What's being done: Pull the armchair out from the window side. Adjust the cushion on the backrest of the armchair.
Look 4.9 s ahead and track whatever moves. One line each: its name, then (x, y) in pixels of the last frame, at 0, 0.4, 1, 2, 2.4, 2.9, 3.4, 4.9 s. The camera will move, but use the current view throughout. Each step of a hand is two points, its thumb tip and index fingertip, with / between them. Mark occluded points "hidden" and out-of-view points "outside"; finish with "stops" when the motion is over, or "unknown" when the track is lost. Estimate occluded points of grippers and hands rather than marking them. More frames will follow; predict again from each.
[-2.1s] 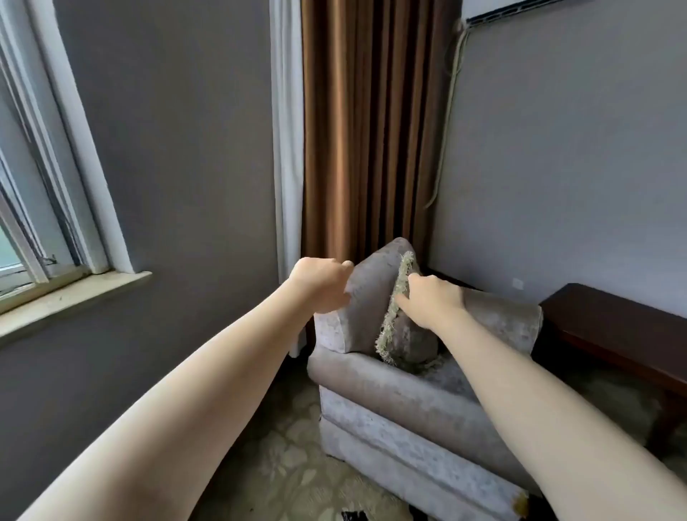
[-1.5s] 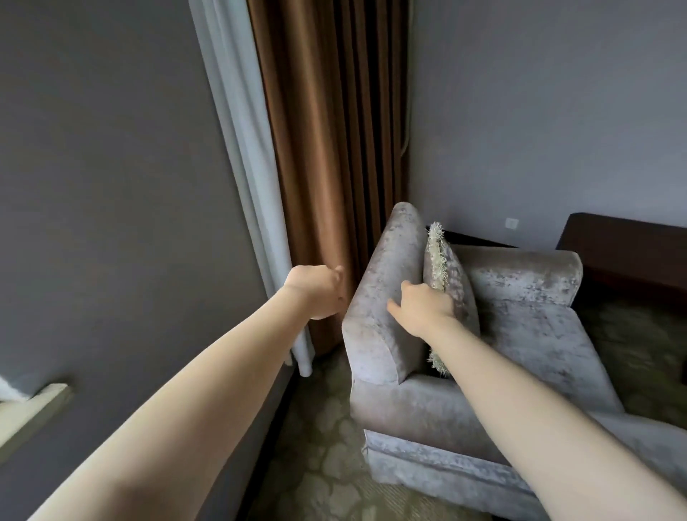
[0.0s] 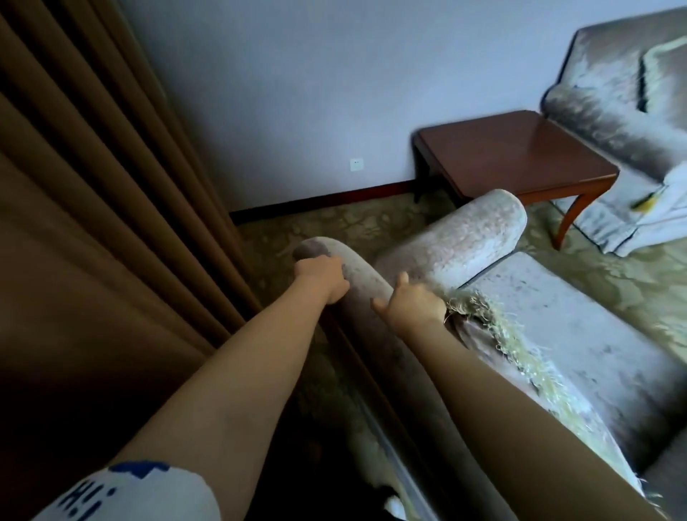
grey velvet armchair: (499, 371) (499, 371) (504, 383) (516, 388) (509, 383) (495, 388) stops
left hand: (342, 273)/(334, 255) (338, 248)/(323, 235) (322, 254)/(328, 244) (328, 241)/(335, 238) (330, 238)/(337, 235) (370, 259)/(372, 249) (591, 468)/(584, 443) outside
right hand: (375, 295)/(401, 284) (315, 290)/(354, 261) (308, 294)/(348, 271) (364, 313)/(401, 316) (363, 308)/(399, 312) (394, 305)/(412, 321) (604, 499)/outside outside

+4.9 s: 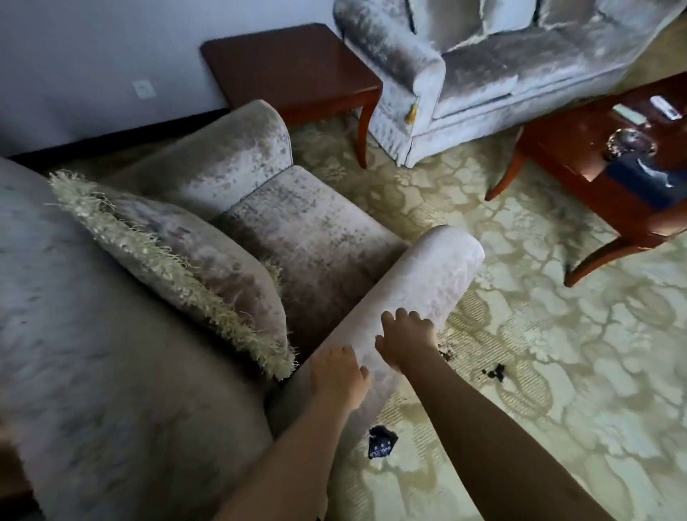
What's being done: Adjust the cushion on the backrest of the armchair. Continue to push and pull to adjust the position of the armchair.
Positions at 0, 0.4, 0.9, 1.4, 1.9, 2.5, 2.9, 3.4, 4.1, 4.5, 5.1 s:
grey velvet armchair: (231, 295) (231, 295) (270, 306) (299, 311) (318, 311) (323, 309) (306, 302) (306, 302) (306, 302) (306, 302) (281, 284)
left hand: (365, 361)/(346, 354) (378, 314)/(353, 313) (375, 279)/(358, 295) (405, 304)/(385, 316) (425, 322)/(405, 335) (431, 335)/(399, 342) (414, 329)/(377, 311) (170, 508)/(90, 460) (8, 333)/outside (152, 261)/(155, 260) (92, 275)/(124, 265)
right hand: (376, 332)/(389, 317) (390, 295)/(390, 283) (379, 274)/(386, 270) (408, 301)/(419, 302) (428, 316)/(438, 320) (438, 325)/(442, 315) (413, 329)/(412, 303) (170, 457)/(209, 403) (44, 329)/(95, 269) (57, 336)/(110, 285) (84, 342)/(121, 331)

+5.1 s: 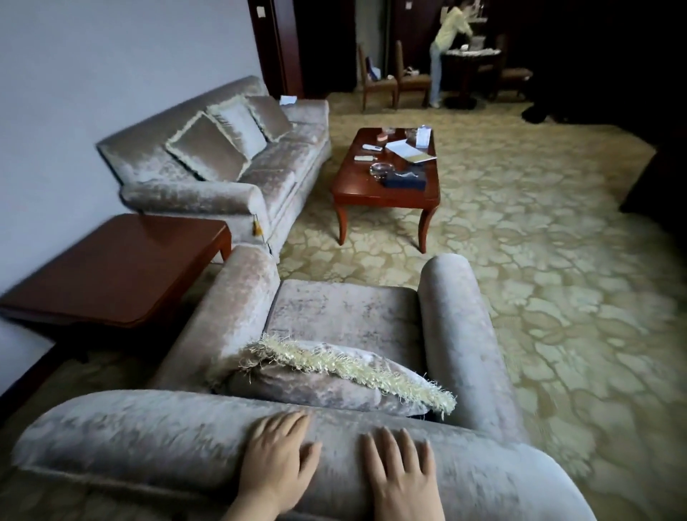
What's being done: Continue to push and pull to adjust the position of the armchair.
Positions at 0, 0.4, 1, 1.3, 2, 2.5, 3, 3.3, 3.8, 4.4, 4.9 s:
grey velvet armchair: (333, 387) (328, 394) (329, 398) (332, 395) (334, 385) (336, 386) (330, 393) (321, 387) (319, 376) (319, 380) (321, 365)
left hand: (317, 449)/(310, 431) (308, 451)/(303, 443) (315, 460)/(300, 441) (315, 458)/(302, 438) (305, 460)/(291, 430) (301, 469)/(290, 434) (143, 448)/(145, 423) (142, 431)/(144, 406) (132, 412)/(135, 388) (404, 503)/(390, 453) (440, 444)/(421, 416)
right hand: (377, 482)/(378, 452) outside/(379, 461) outside/(379, 450) outside/(382, 449) (353, 463)/(383, 435) (352, 473)/(380, 445) (327, 476)/(361, 444) (260, 467)/(295, 426) (237, 449)/(274, 413) (431, 478)/(451, 451) (456, 432)/(469, 420)

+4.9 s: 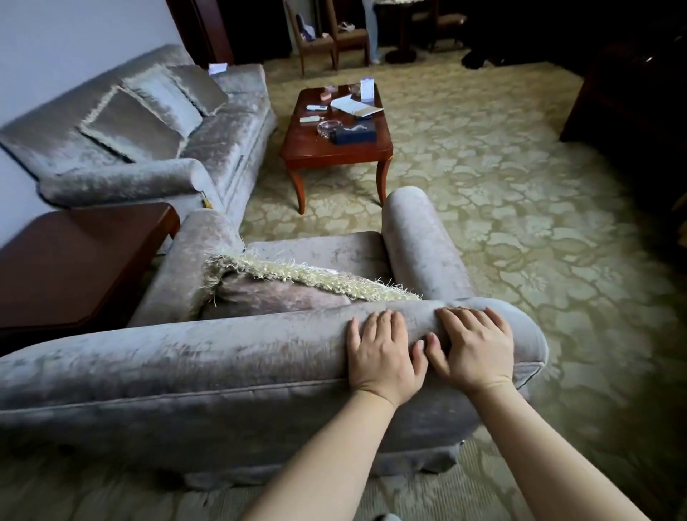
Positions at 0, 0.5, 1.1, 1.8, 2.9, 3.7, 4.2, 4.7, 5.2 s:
grey velvet armchair: (295, 322) (311, 319) (267, 327) (234, 312) (238, 332) (202, 327) (183, 342) (170, 338) (163, 332)
left hand: (417, 346)/(395, 328) (442, 364)/(421, 328) (188, 378)/(177, 353) (172, 327)/(164, 308) (178, 379)/(168, 356) (88, 380)/(86, 359) (63, 381)/(61, 361) (65, 354)/(64, 339) (49, 339)/(50, 324)
right hand: (431, 332)/(443, 321) (449, 316)/(462, 311) (186, 378)/(226, 344) (167, 325)/(208, 299) (174, 377)/(214, 348) (100, 377)/(151, 358) (92, 384)/(141, 351) (90, 350)/(133, 332) (72, 341)/(113, 324)

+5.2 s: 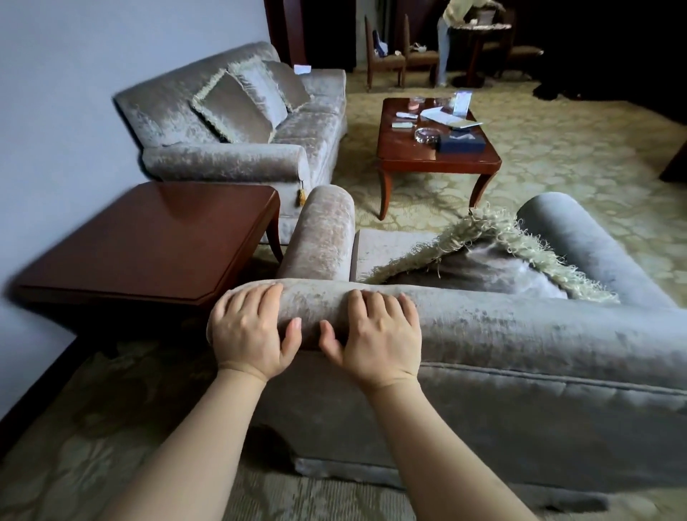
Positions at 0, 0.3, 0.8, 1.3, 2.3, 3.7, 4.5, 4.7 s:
grey velvet armchair: (451, 322) (455, 323) (454, 317) (455, 321) (459, 322) (482, 309) (470, 313) (471, 310)
left hand: (296, 311)/(277, 292) (297, 322)/(274, 303) (630, 347)/(571, 325) (629, 346)/(567, 330) outside (630, 313)/(574, 288) (421, 319)/(384, 310) (415, 322)/(378, 312)
right hand: (331, 317)/(365, 303) (336, 336)/(366, 308) outside outside outside (665, 291)/(648, 294) (463, 318)/(482, 306) (460, 319)/(480, 307)

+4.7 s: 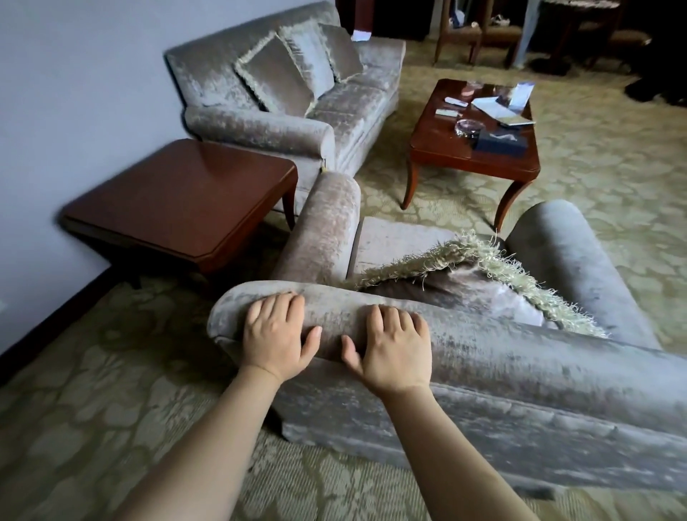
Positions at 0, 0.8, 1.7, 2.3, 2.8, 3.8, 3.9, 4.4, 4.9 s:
grey velvet armchair: (435, 322) (431, 317) (423, 302) (415, 299) (425, 314) stops
left hand: (314, 327)/(293, 311) (295, 320)/(286, 295) (272, 282)/(264, 264) (275, 277)/(260, 272) (506, 358)/(482, 325) (672, 300)/(633, 300) outside/(648, 290) (678, 277)/(639, 283) (591, 280)/(573, 298)
right hand: (348, 334)/(380, 327) (324, 309)/(351, 301) (285, 280)/(319, 276) (284, 285)/(312, 285) (529, 351)/(551, 331) outside outside outside (605, 241)/(590, 238)

